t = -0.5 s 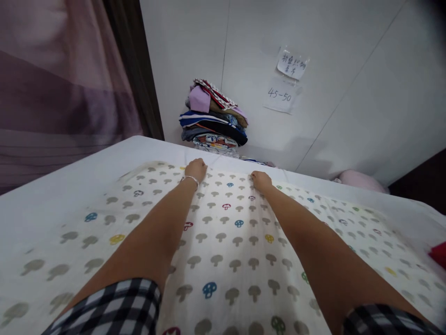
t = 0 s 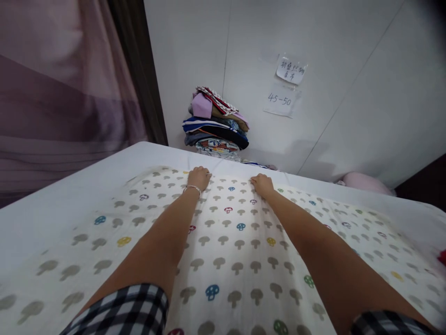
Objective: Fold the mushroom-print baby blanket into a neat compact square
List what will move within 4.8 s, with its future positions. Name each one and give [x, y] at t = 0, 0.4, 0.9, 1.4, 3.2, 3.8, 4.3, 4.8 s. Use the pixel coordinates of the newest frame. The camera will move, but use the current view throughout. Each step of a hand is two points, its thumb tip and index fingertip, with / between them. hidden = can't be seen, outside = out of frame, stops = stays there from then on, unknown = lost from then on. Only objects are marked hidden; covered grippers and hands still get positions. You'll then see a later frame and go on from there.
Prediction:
left hand: [210, 174]/[209, 175] [207, 173]/[209, 170] [224, 187]/[220, 179] [211, 188]/[205, 179] outside/[221, 319] outside outside [274, 324]/[278, 294]
right hand: [251, 180]/[251, 183] [253, 179]/[252, 177] [228, 188]/[231, 181] [225, 197]/[228, 187] outside outside outside [405, 249]/[405, 245]

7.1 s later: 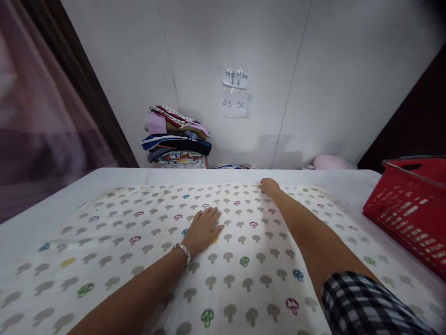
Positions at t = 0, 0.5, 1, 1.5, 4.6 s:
mushroom-print baby blanket: [220, 233] [218, 231] [219, 230] [219, 230] [190, 268]
left hand: [221, 226]/[221, 214] [221, 225]/[221, 213] [221, 225]/[221, 213] [220, 226]/[220, 213] outside
right hand: [261, 186]/[260, 184] [283, 187]/[281, 186] unknown

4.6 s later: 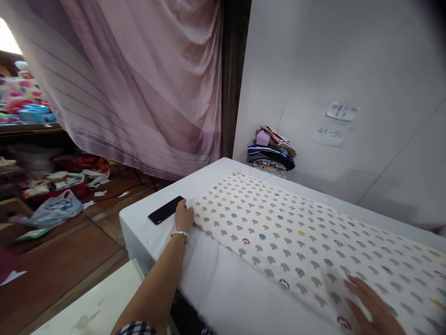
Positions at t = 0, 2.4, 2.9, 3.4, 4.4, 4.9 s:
mushroom-print baby blanket: [296, 231] [297, 234] [295, 228] [298, 231] [283, 227] [284, 224]
left hand: [190, 207]/[185, 200] [258, 183]/[254, 178] [246, 188]/[246, 184] unknown

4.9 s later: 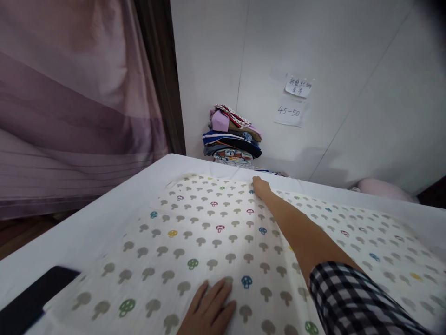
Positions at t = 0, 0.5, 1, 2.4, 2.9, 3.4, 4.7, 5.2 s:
mushroom-print baby blanket: [270, 242] [272, 243] [271, 244] [277, 243] [276, 238] [277, 238] [299, 250] [314, 255]
left hand: [234, 329]/[235, 302] [233, 333]/[241, 313] outside/[240, 314] outside/[240, 312] unknown
right hand: [255, 185]/[252, 182] [250, 185]/[248, 185] [247, 184]/[246, 184] [270, 202]/[276, 195] [280, 196]/[285, 190] [299, 203]/[302, 198] unknown

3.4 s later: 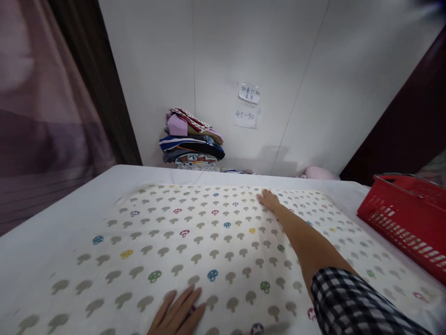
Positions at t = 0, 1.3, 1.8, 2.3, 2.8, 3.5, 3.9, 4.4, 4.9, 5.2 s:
mushroom-print baby blanket: [244, 231] [257, 235] [269, 236] [280, 237] [278, 226] [276, 220] [292, 221] [288, 220] stops

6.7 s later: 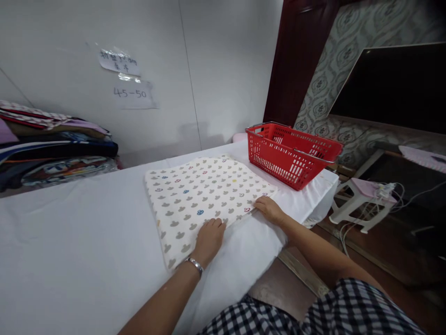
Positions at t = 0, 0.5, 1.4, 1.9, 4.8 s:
mushroom-print baby blanket: [205, 193] [203, 193] [204, 192] [204, 193] [72, 99]
right hand: [256, 207]/[252, 208] [259, 207]/[253, 209] [278, 187]/[276, 186] [277, 188]/[277, 188] [206, 84]/[210, 74]

